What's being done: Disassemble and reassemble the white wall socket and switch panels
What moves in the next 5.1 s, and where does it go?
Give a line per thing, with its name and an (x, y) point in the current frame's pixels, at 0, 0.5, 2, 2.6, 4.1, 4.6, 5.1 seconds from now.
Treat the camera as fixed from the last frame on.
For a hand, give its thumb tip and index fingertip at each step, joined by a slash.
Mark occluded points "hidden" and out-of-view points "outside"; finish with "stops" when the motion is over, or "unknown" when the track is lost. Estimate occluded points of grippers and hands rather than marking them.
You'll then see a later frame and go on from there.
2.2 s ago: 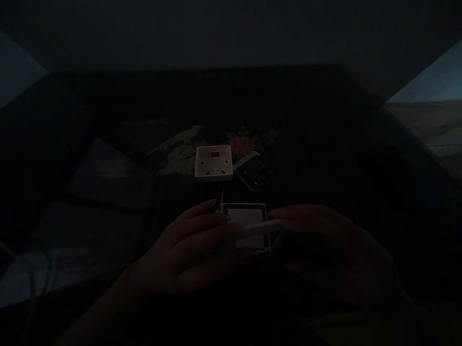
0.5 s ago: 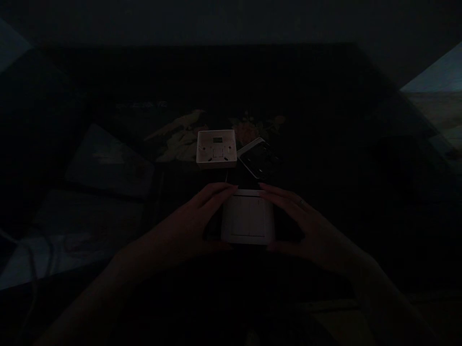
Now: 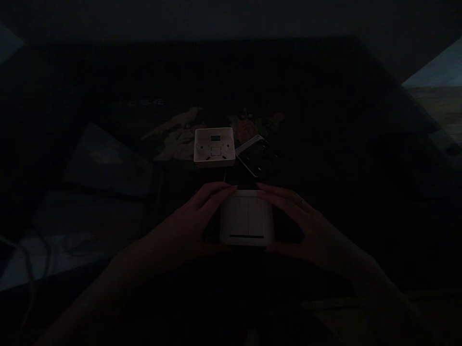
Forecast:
white square cover frame: (247, 217) (247, 217) (248, 218) (247, 219) (167, 156) (173, 156) (171, 155)
five-hole socket module: (258, 157) (258, 157) (258, 157) (258, 157) (258, 158) (259, 157) (300, 137)
left hand: (226, 242)/(239, 188) (227, 243)/(241, 187) (229, 244)/(238, 188) (227, 244)/(239, 189) (170, 166)/(154, 147) (170, 164)/(163, 143) (184, 170)/(191, 160)
right hand: (264, 243)/(255, 194) (264, 242)/(256, 193) (265, 246)/(260, 193) (265, 247)/(259, 193) (256, 157)/(258, 152) (258, 152)/(256, 147) (295, 134)/(296, 127)

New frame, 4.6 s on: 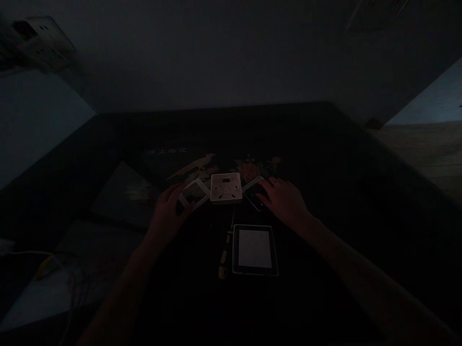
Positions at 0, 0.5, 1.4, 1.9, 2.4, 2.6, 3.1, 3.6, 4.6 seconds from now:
white square cover frame: (258, 192) (258, 192) (263, 188) (257, 237) (258, 241) (258, 246) (258, 254) (253, 250) (254, 249)
five-hole socket module: (261, 196) (293, 179) (277, 181) stops
left hand: (191, 201)/(188, 185) (203, 208)/(209, 199) (218, 223)/(228, 218) (228, 245)/(238, 223) (239, 260)/(243, 217) (243, 265)/(242, 216) (239, 274)/(246, 222) stops
right hand: (260, 192)/(259, 187) (289, 176)/(290, 171) (265, 196)/(265, 197) (274, 213)/(276, 222) (273, 216)/(275, 223) (272, 219)/(274, 226) (269, 222)/(267, 226) (268, 279)/(255, 232) (271, 268)/(256, 232)

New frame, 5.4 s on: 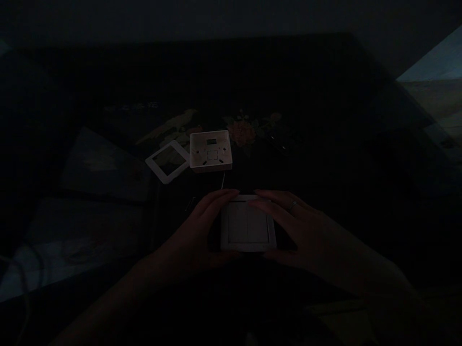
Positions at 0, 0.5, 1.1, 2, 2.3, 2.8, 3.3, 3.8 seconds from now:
left hand: (236, 251)/(241, 195) (233, 253)/(241, 194) (238, 251)/(242, 194) (240, 248)/(241, 192) (237, 243)/(240, 191) stops
right hand: (267, 245)/(248, 203) (270, 245)/(247, 205) (267, 245)/(245, 203) (267, 251)/(247, 200) (269, 246)/(244, 203) (262, 257)/(244, 200) (251, 245)/(252, 194) (251, 242)/(252, 194)

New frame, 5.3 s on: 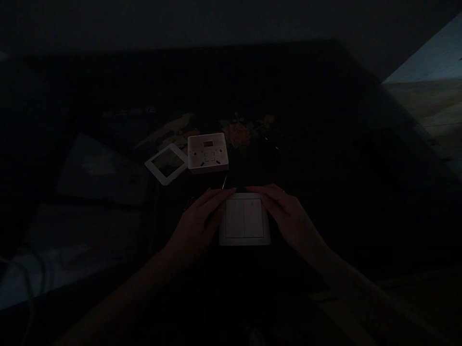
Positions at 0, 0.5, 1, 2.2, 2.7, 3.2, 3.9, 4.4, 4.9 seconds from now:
white square cover frame: (244, 219) (245, 221) (250, 228) (243, 236) (247, 228) (244, 220) (244, 221) (245, 224) (237, 211)
white double rocker switch with back box: (244, 218) (245, 220) (250, 214) (243, 222) (249, 229) (246, 218) (245, 221) (245, 224) (237, 211)
left hand: (225, 206)/(236, 192) (233, 248)/(235, 191) unknown
right hand: (260, 195)/(245, 193) (261, 198)/(254, 188) (274, 231)/(261, 205) (258, 236)/(254, 216) (271, 193)/(260, 197) (258, 248)/(251, 188) (260, 229)/(254, 185) (265, 211)/(255, 193) (253, 249)/(262, 179)

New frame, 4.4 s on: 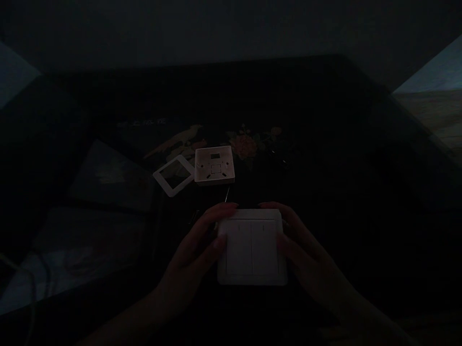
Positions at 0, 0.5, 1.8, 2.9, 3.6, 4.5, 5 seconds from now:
white square cover frame: (251, 247) (243, 230) (334, 172) (311, 151) stops
white double rocker switch with back box: (251, 247) (242, 230) (330, 174) (308, 154) (312, 152) stops
white open mounting box: (214, 165) (214, 165) (214, 165) (214, 165) (214, 165) (216, 167) (227, 181)
five-hole socket module: (279, 156) (279, 156) (292, 164) (261, 228) (274, 217) (265, 223) (300, 196)
left hand: (221, 233)/(229, 213) (218, 221)/(219, 203) (288, 175)/(300, 159) (255, 239)/(275, 211) (259, 245)/(270, 210) (215, 184)/(210, 151) (221, 203)/(219, 162)
right hand: (272, 231)/(262, 210) (260, 275)/(269, 196) (332, 188)/(336, 155) (315, 166)/(312, 147) (276, 203)/(264, 200) (268, 245)/(247, 210) (289, 210)/(281, 177)

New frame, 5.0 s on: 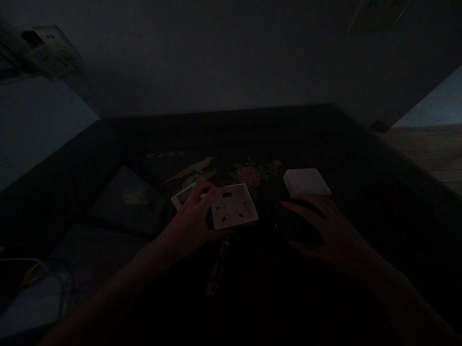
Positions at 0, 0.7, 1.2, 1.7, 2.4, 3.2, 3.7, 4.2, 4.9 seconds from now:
white open mounting box: (233, 207) (259, 252) (254, 256) (252, 249) (255, 257) (253, 259) (254, 258) (253, 258) (251, 253)
five-hole socket module: (296, 223) (288, 219) (284, 223) (285, 303) (256, 249) (255, 254) (254, 253) (254, 252) (251, 248)
left hand: (227, 227)/(227, 191) (248, 280)/(255, 230) (237, 286)/(253, 232) (256, 335)/(281, 255) (246, 282)/(243, 224) (240, 278)/(244, 228) (242, 281)/(245, 228) (242, 277)/(244, 228) (241, 271)/(243, 226)
right hand: (289, 237)/(279, 206) (308, 217)/(282, 204) (299, 211)/(281, 215) (285, 256)/(268, 273) (272, 275)/(260, 237) (268, 276)/(256, 240) (267, 275)/(255, 238) (268, 277)/(255, 234) (266, 270)/(257, 229)

